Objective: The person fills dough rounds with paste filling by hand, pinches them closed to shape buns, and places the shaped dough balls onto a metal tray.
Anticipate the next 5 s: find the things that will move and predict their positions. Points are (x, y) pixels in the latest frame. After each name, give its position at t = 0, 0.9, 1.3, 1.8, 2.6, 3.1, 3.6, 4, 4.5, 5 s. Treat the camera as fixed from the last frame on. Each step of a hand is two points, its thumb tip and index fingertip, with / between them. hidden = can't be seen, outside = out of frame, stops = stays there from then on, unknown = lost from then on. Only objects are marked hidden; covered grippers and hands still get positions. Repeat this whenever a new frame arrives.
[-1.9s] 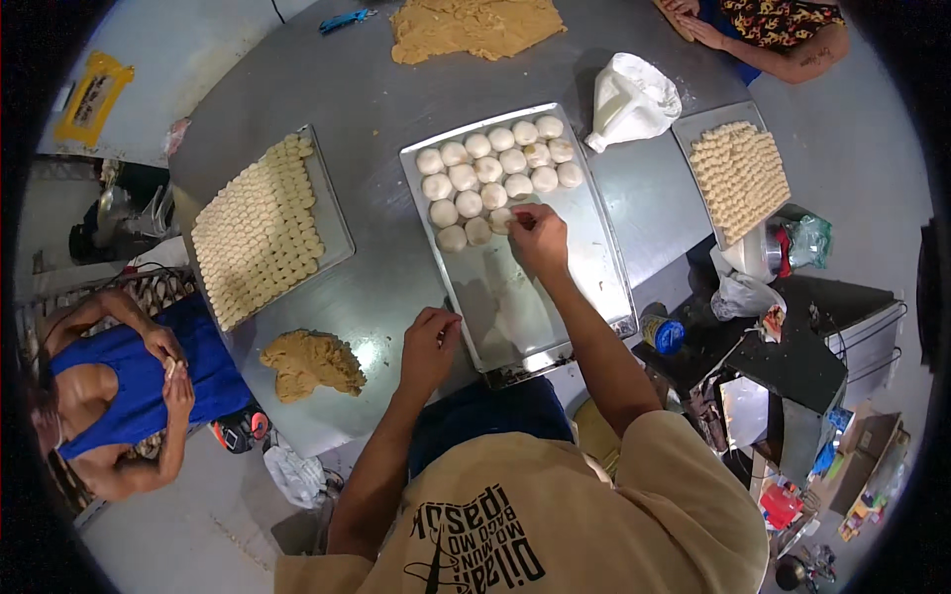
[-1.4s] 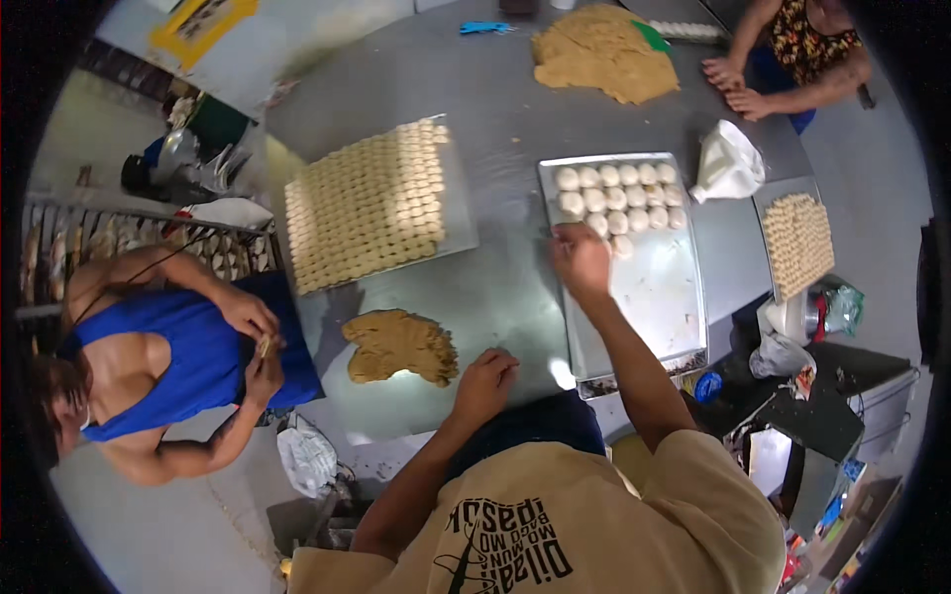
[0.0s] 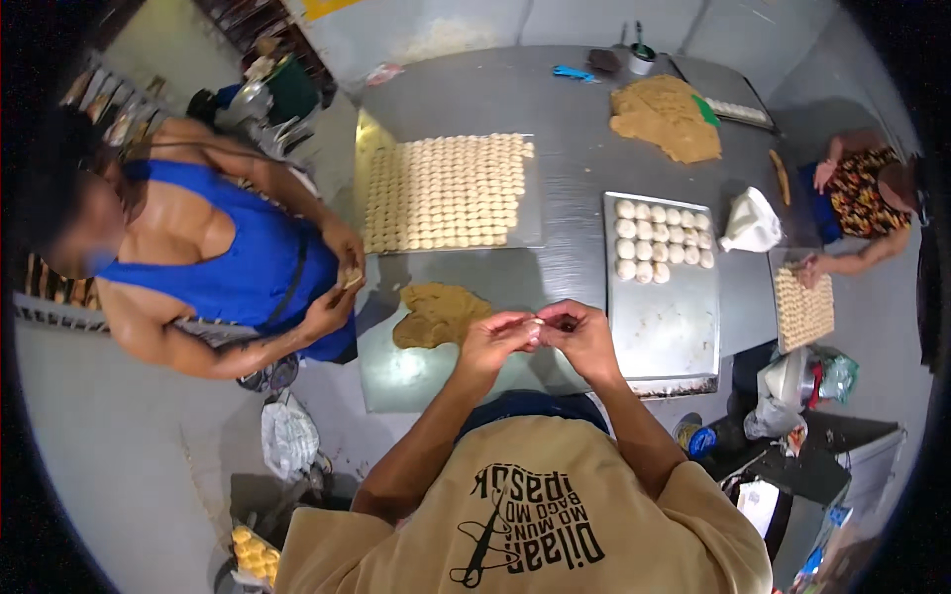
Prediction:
white dough round: (535, 325) (426, 377) (445, 357) (451, 347) (461, 357) (471, 355) (480, 357) (489, 341) (514, 336) (455, 341)
small lump of brown paste: hidden hidden (489, 343) (520, 332) (550, 341) (538, 332) (535, 333) (533, 335) (524, 332) (457, 342)
left hand: (531, 328)/(536, 318) (426, 379)/(429, 370) (441, 356)/(444, 348) (449, 349)/(447, 341) (461, 357)/(462, 350) (471, 354)/(471, 349) (482, 355)/(481, 350) (488, 338)/(492, 333) (510, 327)/(518, 325) (453, 339)/(460, 330)
right hand: (535, 328)/(539, 317) (483, 345)/(480, 322) (490, 351)/(489, 335) (522, 312)/(516, 318) (566, 318)/(543, 322) (528, 302)/(534, 332) (541, 313)/(545, 335) (530, 351)/(523, 323) (524, 343)/(524, 319) (487, 336)/(487, 325)

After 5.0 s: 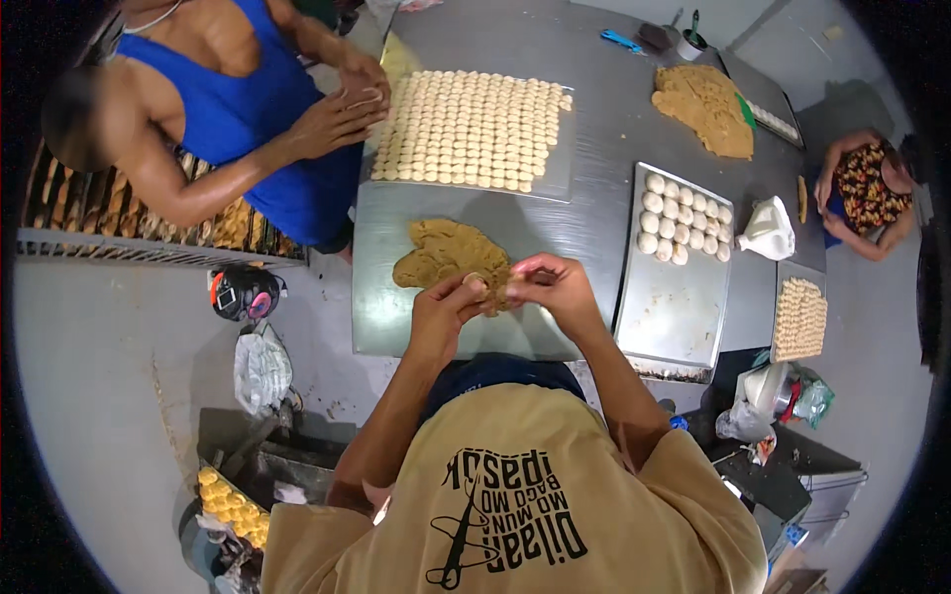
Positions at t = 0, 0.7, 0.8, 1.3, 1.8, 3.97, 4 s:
white dough round: (474, 285) (494, 279) (512, 276) (555, 276) (531, 290) (573, 291) (571, 289)
small lump of brown paste: (475, 287) (493, 283) (512, 279) (552, 277) hidden (571, 290) (568, 288)
left hand: (474, 283)/(480, 274) (490, 289)/(492, 265) (507, 290)/(509, 261) (549, 282)/(555, 265) (531, 294)/(530, 278) (563, 297)/(569, 279) (563, 296)/(570, 278)
right hand: (513, 285)/(513, 273) (502, 290)/(488, 291) (520, 287)/(507, 283) (575, 297)/(580, 272) (542, 313)/(543, 290) (578, 298)/(573, 280) (575, 298)/(573, 280)

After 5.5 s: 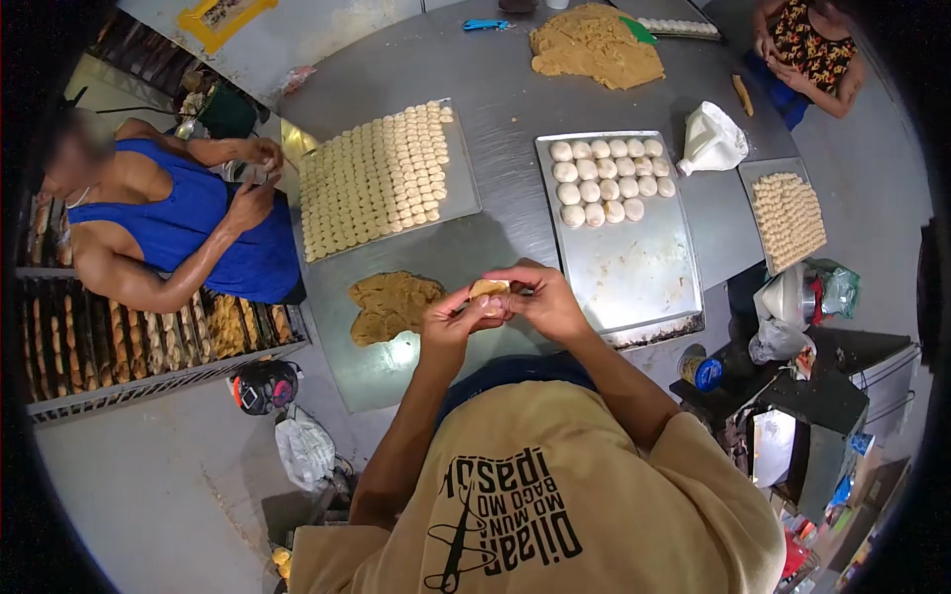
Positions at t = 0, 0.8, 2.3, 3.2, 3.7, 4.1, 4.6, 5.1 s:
white dough round: (490, 290) (493, 288) (504, 291) (509, 296) (511, 293) (525, 301) (661, 203) (651, 204)
left hand: (485, 299)/(494, 284) (486, 289)/(491, 280) (502, 301)/(504, 284) (481, 311)/(497, 289) (445, 349)/(447, 340) (489, 316)/(490, 314) (575, 290)/(575, 288) (546, 312)/(544, 311)
right hand: (492, 300)/(483, 280) (499, 294)/(495, 281) (509, 292)/(501, 276) (502, 270)/(504, 251) (513, 255)/(515, 233) (525, 306)/(521, 296) (662, 220)/(668, 207) (652, 212)/(656, 208)

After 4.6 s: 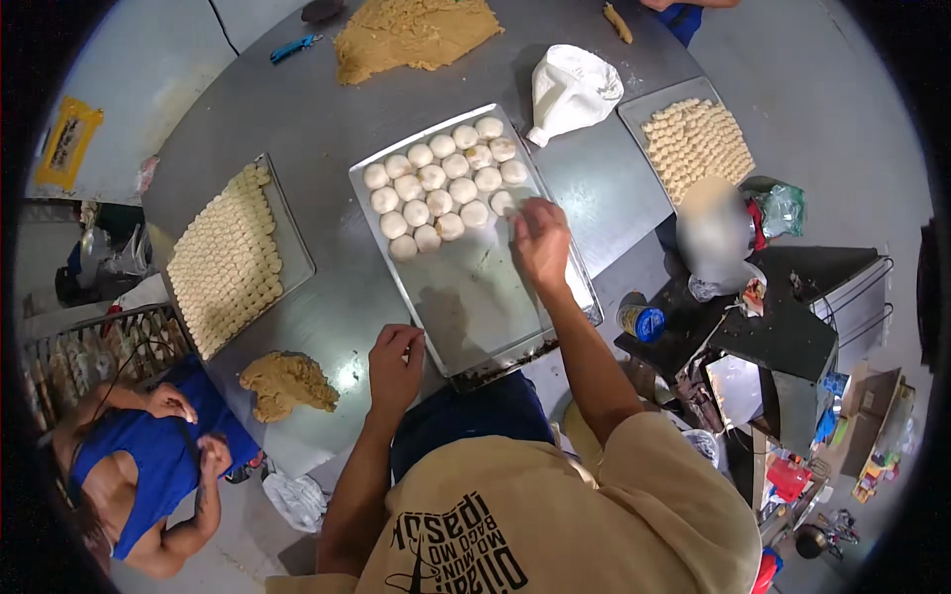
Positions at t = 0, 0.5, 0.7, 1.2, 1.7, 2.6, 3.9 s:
white dough round: hidden hidden hidden (280, 248) (265, 366) (322, 466) (330, 421)
left hand: (421, 338)/(423, 333) (403, 364)/(404, 360) (389, 383)/(389, 379) (300, 419)/(301, 414) (258, 369)/(274, 356) (328, 466)/(324, 459) (329, 419)/(332, 410)
right hand: (515, 218)/(521, 199) (510, 204)/(516, 195) (512, 202)/(518, 184) (291, 266)/(285, 260) (284, 375)/(270, 369) (309, 381)/(289, 376) (301, 359)/(322, 367)

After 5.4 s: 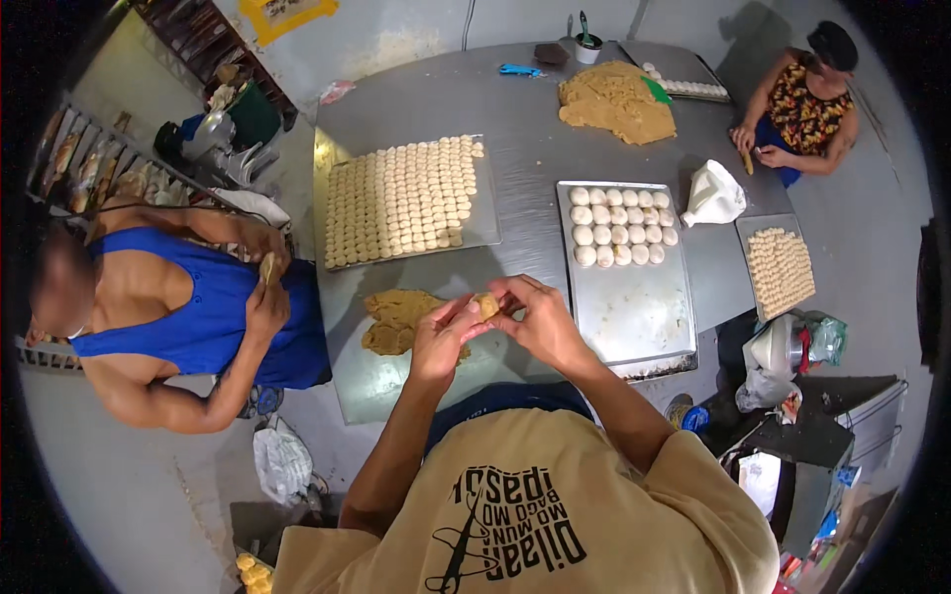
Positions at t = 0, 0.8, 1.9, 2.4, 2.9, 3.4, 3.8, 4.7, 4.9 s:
white dough round: (480, 307) (404, 347) (503, 310) (492, 323) (494, 315) stops
small lump of brown paste: (487, 306) (404, 346) (503, 310) (492, 323) (494, 317) (496, 310) (497, 314) hidden hidden
left hand: (473, 303)/(482, 294) (395, 342)/(402, 337) (493, 308)/(503, 301) (481, 328)/(486, 303) (495, 329)/(489, 309) (492, 318)/(493, 298) (487, 317)/(494, 301) (498, 308)/(502, 302) (498, 305)/(501, 305)
right hand: (494, 321)/(488, 289) (438, 315)/(447, 306) (518, 333)/(526, 302) (510, 317)/(504, 307) (504, 324)/(495, 300) (505, 319)/(499, 302) (508, 313)/(500, 294) (504, 312)/(503, 302) (502, 313)/(504, 303)

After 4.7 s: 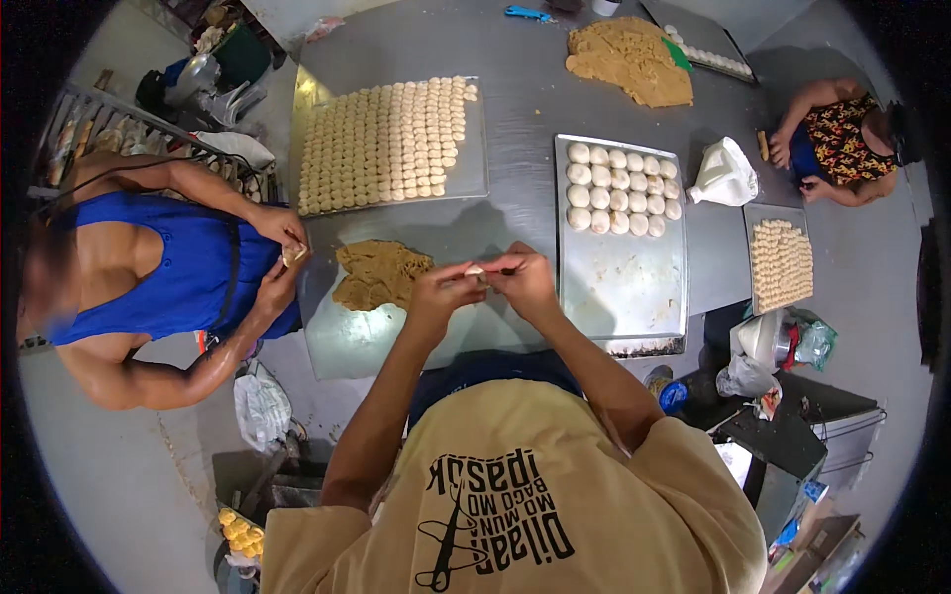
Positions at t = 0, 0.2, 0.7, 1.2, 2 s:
white dough round: (475, 273) (478, 270) (490, 273) stops
left hand: (475, 271)/(480, 263) (477, 265)/(481, 264) (494, 281)/(494, 275) (493, 285)/(492, 271) (484, 297)/(493, 284)
right hand: (482, 275)/(481, 264) (480, 274)/(483, 264) (497, 276)/(499, 274) (498, 280)/(494, 269) (497, 285)/(497, 253)

